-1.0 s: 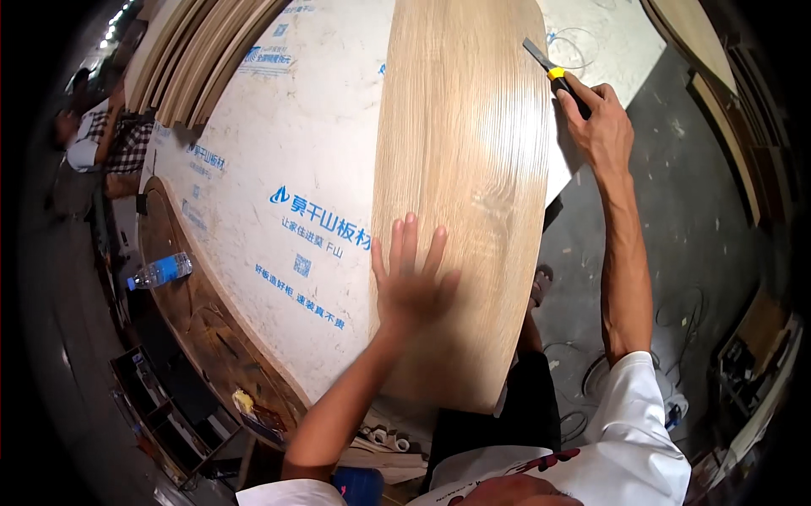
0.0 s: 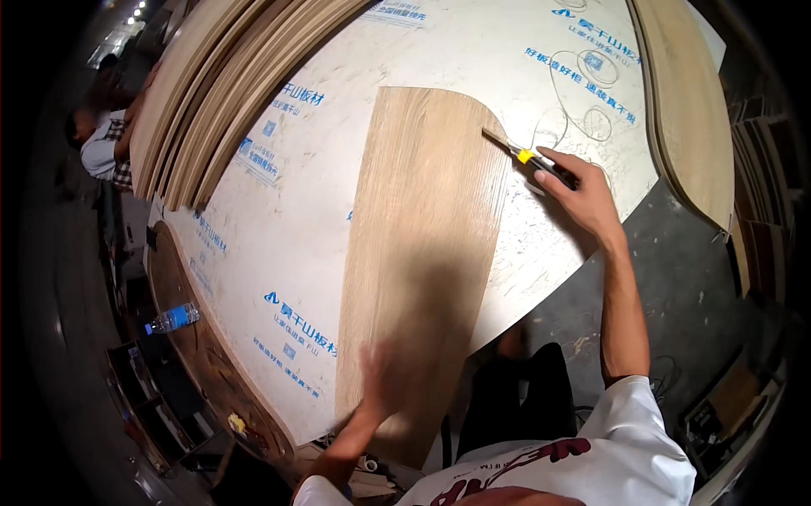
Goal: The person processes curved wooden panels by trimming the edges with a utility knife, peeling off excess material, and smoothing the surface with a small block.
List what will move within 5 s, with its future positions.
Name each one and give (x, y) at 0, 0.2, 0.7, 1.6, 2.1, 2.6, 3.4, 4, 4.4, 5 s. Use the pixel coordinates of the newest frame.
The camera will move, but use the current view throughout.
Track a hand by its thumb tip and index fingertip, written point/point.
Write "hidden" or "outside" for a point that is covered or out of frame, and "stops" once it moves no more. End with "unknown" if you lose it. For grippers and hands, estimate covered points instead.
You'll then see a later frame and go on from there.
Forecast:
yellow and black utility knife: (527, 158) (568, 131) (579, 90) (578, 91) (613, 105) (530, 168) (526, 160) (521, 148) (509, 126) (457, 97)
left hand: (417, 374)/(414, 345) (499, 281)/(490, 242) (513, 208)/(505, 173) (427, 119)/(399, 105) (401, 120)/(372, 118) (398, 117)/(369, 116) (397, 117)/(368, 115) (397, 119)/(369, 117) (399, 119)/(370, 116) (394, 129)/(371, 130)
right hand: (544, 173)/(544, 151) (573, 153)/(580, 129) (580, 111)/(591, 94) (583, 108)/(593, 93) (608, 129)/(612, 108) (541, 192)/(542, 163) (536, 183)/(540, 155) (530, 168)/(532, 142) (521, 143)/(521, 119) (473, 103)/(466, 87)

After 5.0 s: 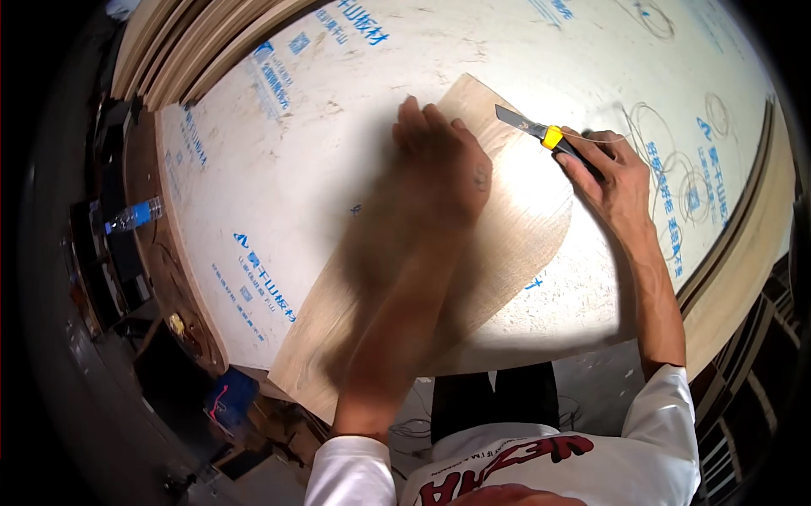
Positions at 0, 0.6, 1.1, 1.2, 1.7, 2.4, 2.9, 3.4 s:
curved light wood panel: (424, 253) (424, 253) (424, 253) (424, 253) (424, 253) (375, 256) (388, 276) (422, 306)
yellow and black utility knife: (553, 138) (559, 74) (639, 211) (654, 208) (534, 290) (572, 249) (569, 332) (508, 393)
left hand: (457, 126)/(428, 110) (499, 132)/(478, 88) (563, 202)/(558, 152) (585, 226)/(590, 180) (420, 366)/(427, 342) (272, 363)/(289, 364) (245, 333)/(261, 335) (274, 321)/(280, 324)
right hand: (564, 159)/(569, 133) (564, 97)/(578, 77) (628, 227)/(645, 221) (643, 224)/(662, 223) (519, 299)/(531, 298) (542, 240)/(532, 249) (550, 315)/(550, 312) (505, 380)/(507, 382)

